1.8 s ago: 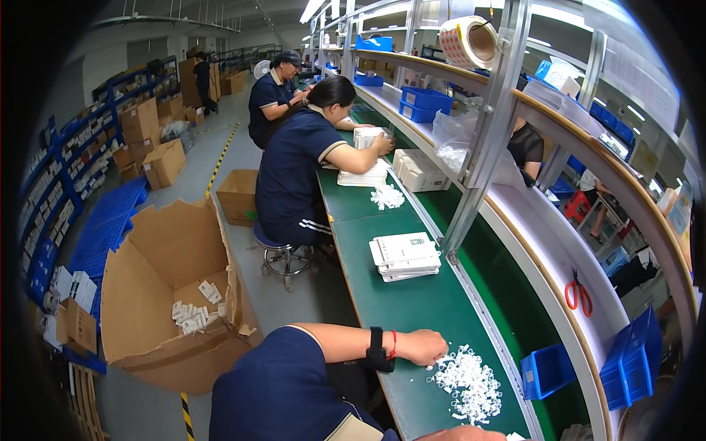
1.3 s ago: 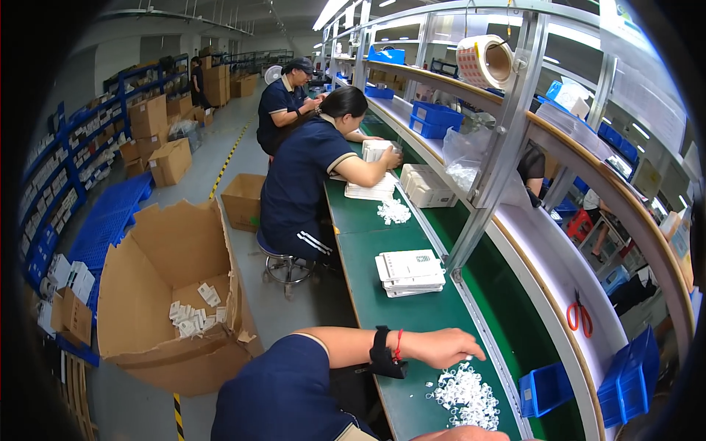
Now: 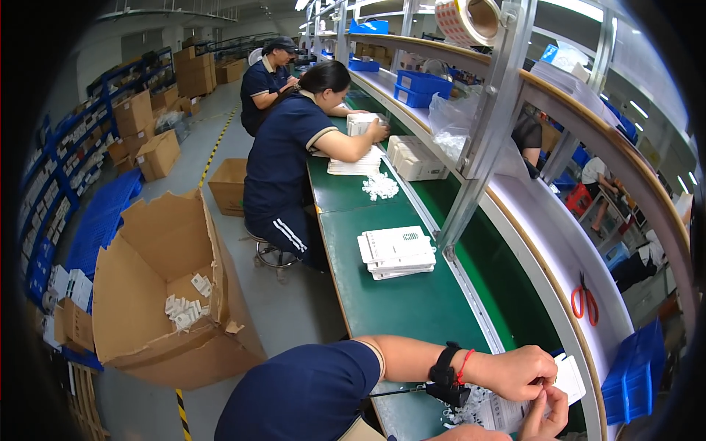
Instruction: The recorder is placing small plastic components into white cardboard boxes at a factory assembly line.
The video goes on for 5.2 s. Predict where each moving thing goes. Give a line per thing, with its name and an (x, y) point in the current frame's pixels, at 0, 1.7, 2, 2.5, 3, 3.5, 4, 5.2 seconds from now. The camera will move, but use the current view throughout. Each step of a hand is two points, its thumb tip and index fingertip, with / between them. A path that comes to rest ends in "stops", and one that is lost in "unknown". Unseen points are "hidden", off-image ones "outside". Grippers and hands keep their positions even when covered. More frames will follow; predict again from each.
white printed cardboard box: (541, 391) (524, 401) (524, 388) (520, 408) (513, 413) (538, 377) (519, 388) (524, 394)
left hand: (537, 389)/(540, 385) (547, 374)/(546, 373) (550, 376)/(546, 375) (539, 402)/(536, 399) (525, 424)/(545, 394) (551, 366)/(549, 355) (511, 380)/(566, 384) (519, 395)/(561, 392)
right hand: (540, 397)/(544, 388) (526, 398)/(546, 377) (545, 403)/(554, 384) (546, 410)/(556, 402) (551, 418)/(564, 415) (545, 403)/(542, 398) (517, 403)/(515, 390) (503, 411)/(510, 400)

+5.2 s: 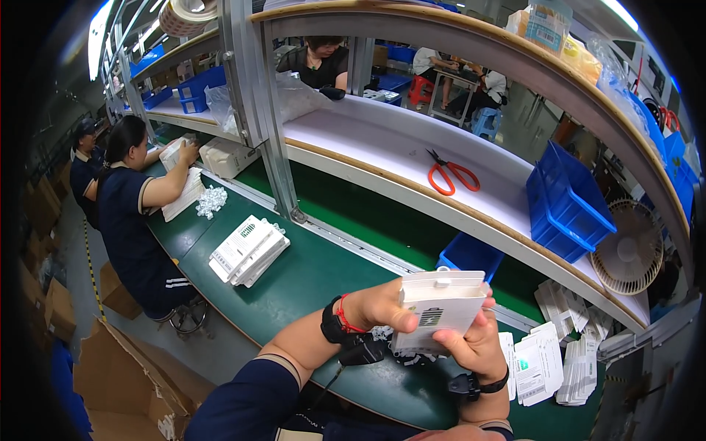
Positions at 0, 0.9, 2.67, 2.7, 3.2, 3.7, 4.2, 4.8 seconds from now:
white printed cardboard box: (438, 311) (467, 289) (459, 284) (457, 284) (440, 281) (453, 284) (438, 283) (472, 285)
small white plastic hook: (441, 283) hidden hidden hidden (479, 255) (477, 281) hidden hidden
left hand: (414, 330)/(482, 283) (466, 301)/(462, 302) (480, 314)/(466, 226) (478, 312)/(465, 225) (466, 298)/(464, 237) (463, 307)/(470, 254) (458, 309)/(484, 255) (451, 301)/(469, 235)
right hand: (432, 335)/(434, 319) (487, 305)/(483, 312) (456, 303)/(467, 282) (452, 304)/(464, 282) (491, 290)/(490, 262) (478, 297)/(485, 256) (467, 301)/(466, 279) (503, 286)/(508, 286)

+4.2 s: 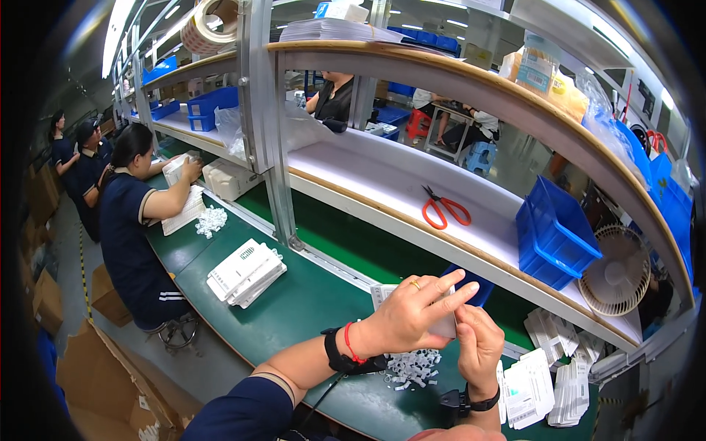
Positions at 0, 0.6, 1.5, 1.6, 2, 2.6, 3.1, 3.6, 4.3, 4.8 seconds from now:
white printed cardboard box: (430, 309) (462, 311) (461, 302) (460, 303) (438, 300) (241, 265) stops
left hand: (448, 336)/(474, 285) (442, 329)/(460, 267) (456, 316)/(457, 260) (456, 318)/(458, 262) (427, 312)/(430, 253) (266, 277)/(249, 244) (365, 397)/(360, 360) (336, 376)/(339, 365) (334, 374)/(335, 370) (343, 375)/(342, 371)
right hand: (457, 328)/(457, 308) (492, 314)/(497, 314) (481, 316)/(494, 289) (489, 313)/(498, 287) (466, 306)/(472, 278) (446, 328)/(447, 309) (438, 369)/(451, 358) (459, 393)/(469, 372) (464, 399)/(476, 377) (464, 385)/(471, 364)

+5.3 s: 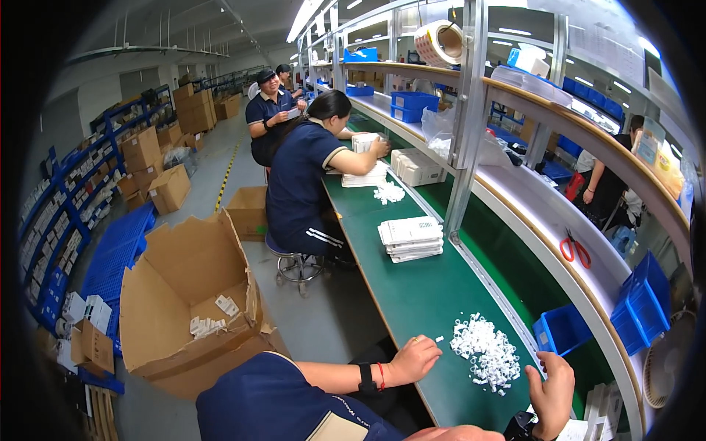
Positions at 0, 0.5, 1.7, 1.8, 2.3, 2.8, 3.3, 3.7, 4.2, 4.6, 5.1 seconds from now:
white printed cardboard box: hidden hidden hidden hidden hidden (579, 362) (540, 311) (549, 306) (545, 307) (537, 316) (540, 304)
small white plastic hook: (439, 338) (439, 338) hidden hidden hidden hidden hidden (544, 304) (547, 298) hidden hidden
left hand: (436, 358)/(439, 354) (436, 363)/(439, 360) (533, 340)/(547, 335) (538, 336)/(551, 330) (536, 316)/(540, 316) (538, 325)/(550, 320) (537, 320)/(545, 317) (542, 320)/(547, 315) (539, 305)/(539, 303) (537, 300)/(537, 300) (534, 292)/(534, 292)

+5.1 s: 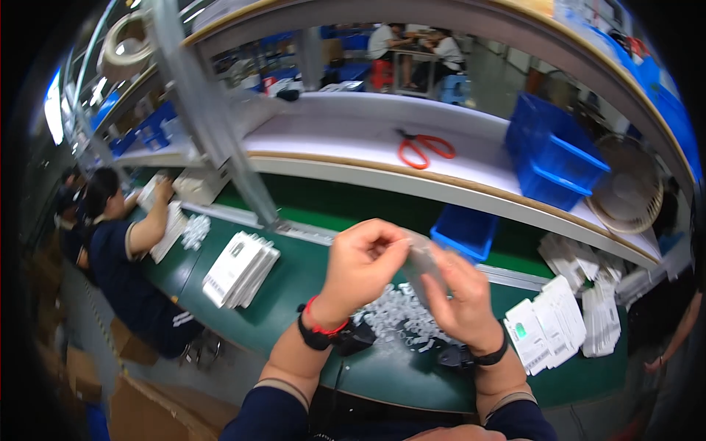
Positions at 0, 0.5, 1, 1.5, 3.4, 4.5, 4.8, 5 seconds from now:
white printed cardboard box: (425, 270) (397, 253) (401, 258) (409, 295) (437, 320) (414, 294) (424, 299) (426, 304)
small white plastic hook: hidden hidden hidden hidden (471, 300) (435, 259) (425, 248) (425, 258)
left hand: (404, 243)/(404, 242) (385, 244)/(386, 244) (394, 253)/(392, 249) (404, 278)/(408, 274) (430, 310)/(427, 262) (361, 377)/(463, 254) (367, 391)/(476, 268) (367, 398)/(477, 283)
right hand: (431, 277)/(423, 239) (417, 291)/(415, 248) (416, 292)/(412, 254) (426, 308)/(422, 284) (463, 313)/(464, 289) (439, 307)/(425, 286) (440, 316)/(435, 275) (439, 329)/(438, 281)

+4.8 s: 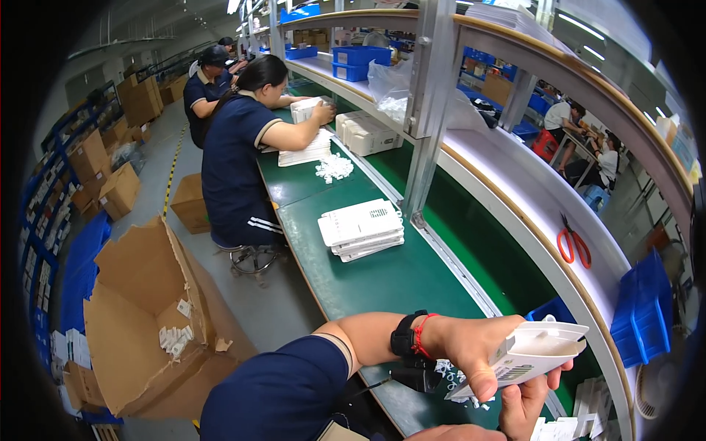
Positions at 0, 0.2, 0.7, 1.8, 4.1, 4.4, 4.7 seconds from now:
white printed cardboard box: (521, 359) (517, 365) (531, 363) (516, 377) (537, 326) (529, 335) (527, 330)
small white plastic hook: (549, 322) (542, 329) hidden (542, 361) (550, 325) (550, 329) (550, 347)
left hand: (467, 405)/(570, 360) (467, 410)/(564, 371) (512, 366)/(540, 342) (515, 381)/(517, 372) (517, 356)/(554, 297) (515, 350)/(562, 305) (513, 350)/(564, 324)
right hand: (508, 382)/(529, 347) (501, 391)/(520, 354) (505, 390)/(507, 379) (511, 390)/(523, 366) (550, 355)/(573, 318) (538, 352)/(544, 331) (542, 344)/(548, 337)

